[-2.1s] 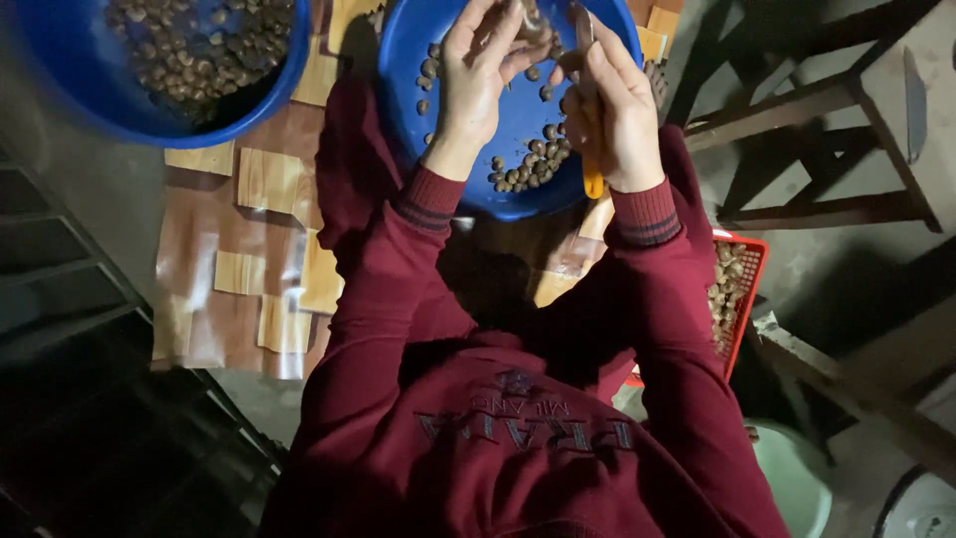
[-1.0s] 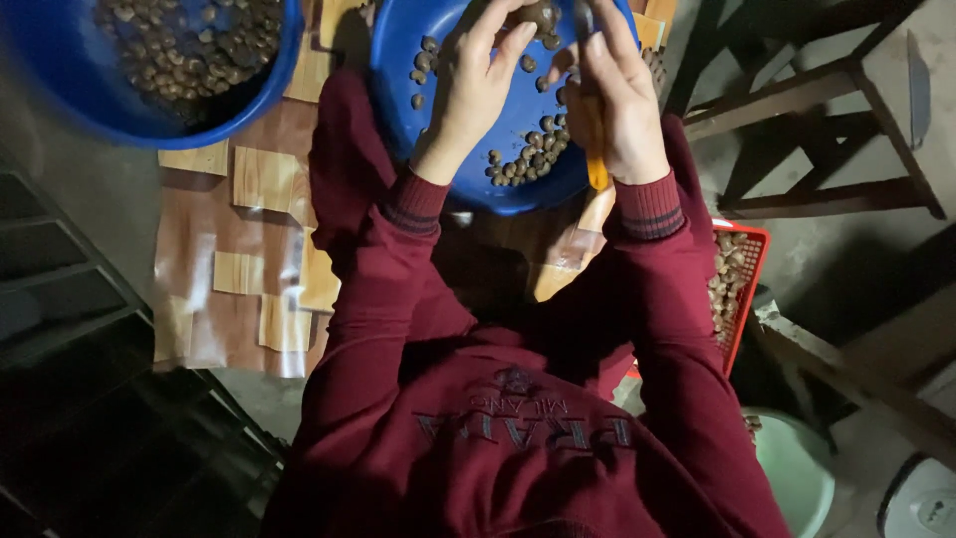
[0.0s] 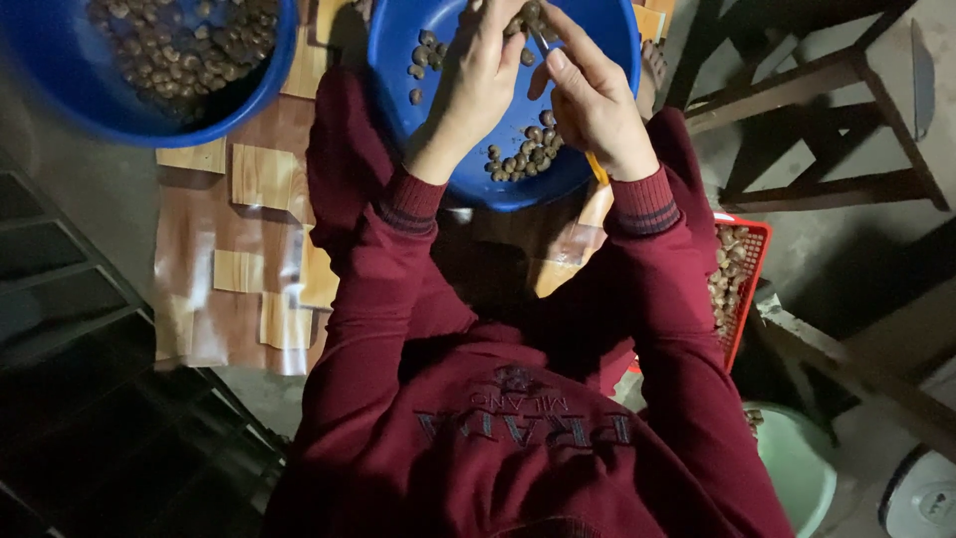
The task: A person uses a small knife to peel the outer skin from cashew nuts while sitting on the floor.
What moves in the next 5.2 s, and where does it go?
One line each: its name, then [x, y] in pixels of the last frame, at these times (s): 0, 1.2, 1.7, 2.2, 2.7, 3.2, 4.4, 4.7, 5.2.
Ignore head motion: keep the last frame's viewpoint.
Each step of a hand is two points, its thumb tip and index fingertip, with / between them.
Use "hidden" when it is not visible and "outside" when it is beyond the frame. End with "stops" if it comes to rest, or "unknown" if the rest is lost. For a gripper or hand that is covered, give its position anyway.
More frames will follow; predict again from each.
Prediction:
small knife with orange handle: [568, 102] [586, 99] [579, 97] [587, 96] [590, 92] [596, 94] [604, 70] [600, 69] [577, 74]
brown cashew nut: [526, 13] hidden hidden [538, 32] [535, 33] [540, 32] [562, 33] [555, 26] [544, 23]
left hand: [524, 36]/outside [544, 36]/[543, 17] [531, 39]/[532, 30] [529, 40]/[524, 12] [529, 40]/[527, 21] [531, 41]/[532, 27] [550, 51]/[562, 16] [545, 43]/[550, 14] [537, 39]/outside
right hand: [557, 59]/[548, 8] [579, 50]/[553, 33] [568, 58]/[549, 23] [583, 49]/[559, 14] [589, 41]/[557, 53] [598, 41]/[563, 32] [619, 33]/[578, 54] [606, 40]/[582, 10] [589, 45]/outside

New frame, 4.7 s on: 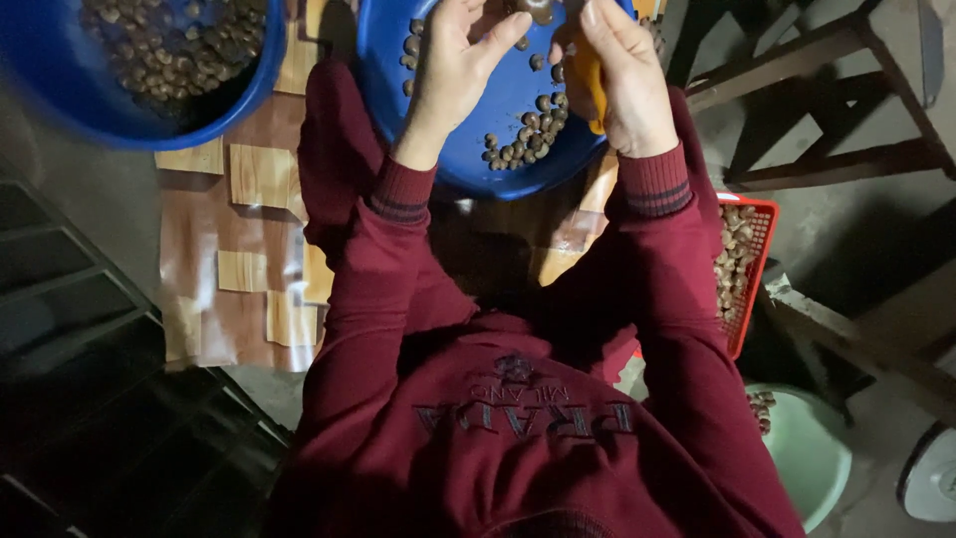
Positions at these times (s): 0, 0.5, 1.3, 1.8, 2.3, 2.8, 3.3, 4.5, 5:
small knife with orange handle: [587, 48] [565, 55] [561, 48] [565, 48] [562, 46] [553, 50] [577, 34] [546, 48] [562, 37]
brown cashew nut: [536, 6] [526, 4] [528, 2] [540, 4] [535, 4] outside outside outside outside
left hand: [527, 25]/outside [520, 21]/outside [528, 25]/outside [522, 13]/outside [510, 16]/outside [521, 15]/outside [524, 13]/outside [511, 2]/outside outside
right hand: [592, 18]/outside [575, 23]/outside [585, 11]/[555, 39] [595, 9]/outside [589, 9]/outside [570, 22]/outside [608, 4]/[562, 67] [566, 26]/outside [591, 9]/outside

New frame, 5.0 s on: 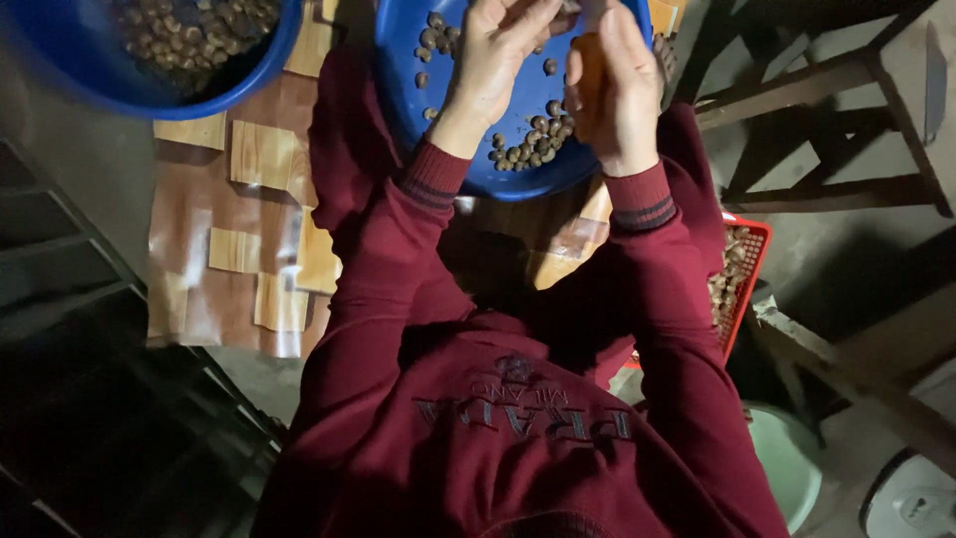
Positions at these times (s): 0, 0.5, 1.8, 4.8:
left hand: [551, 6]/outside [530, 5]/outside [529, 10]/[558, 2] unknown
right hand: [620, 23]/outside [597, 29]/outside [589, 25]/[559, 22] unknown

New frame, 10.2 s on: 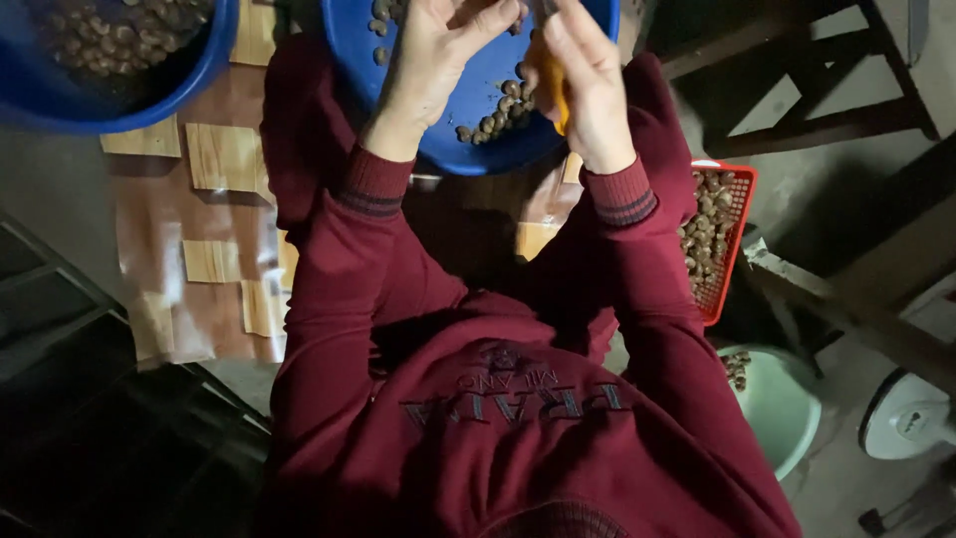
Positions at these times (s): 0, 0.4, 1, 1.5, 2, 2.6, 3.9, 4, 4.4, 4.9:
small knife with orange handle: [550, 54] [551, 44] [544, 38] [542, 38] [544, 51] [544, 53] [555, 79] [553, 74] [566, 76] [565, 76]
left hand: [513, 12]/outside [521, 18]/outside [511, 7]/outside [509, 8]/outside [507, 5]/outside [501, 5]/outside outside outside [517, 0]/outside outside
right hand: [567, 22]/outside [572, 18]/outside [567, 21]/outside [553, 31]/outside [551, 37]/outside [548, 39]/outside [549, 40]/outside [546, 45]/outside [563, 32]/outside [561, 28]/outside

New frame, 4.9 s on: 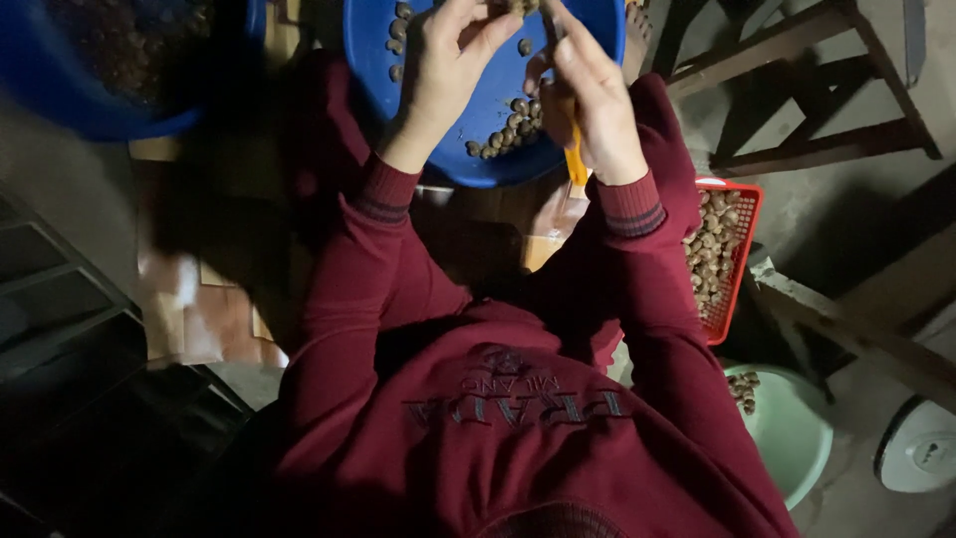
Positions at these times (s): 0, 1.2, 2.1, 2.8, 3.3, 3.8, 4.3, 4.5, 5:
small knife with orange handle: [565, 96] [562, 99] [564, 95] [553, 100] [550, 79] [551, 92] [558, 92] [554, 95] [569, 96]
brown cashew nut: [521, 4] [512, 5] [521, 5] [510, 16] outside [522, 2] [526, 9] [523, 13] [518, 13]
left hand: [516, 25]/outside [514, 25]/outside [517, 23]/[524, 7] [515, 26]/[514, 9] [505, 14]/outside [515, 30]/outside [516, 26]/outside [511, 32]/outside [513, 30]/outside
right hand: [560, 51]/outside [577, 47]/outside [577, 40]/outside [559, 54]/outside [533, 64]/[534, 9] [547, 65]/[538, 0] [554, 50]/[540, 1] [549, 52]/[534, 1] [567, 43]/[541, 2]

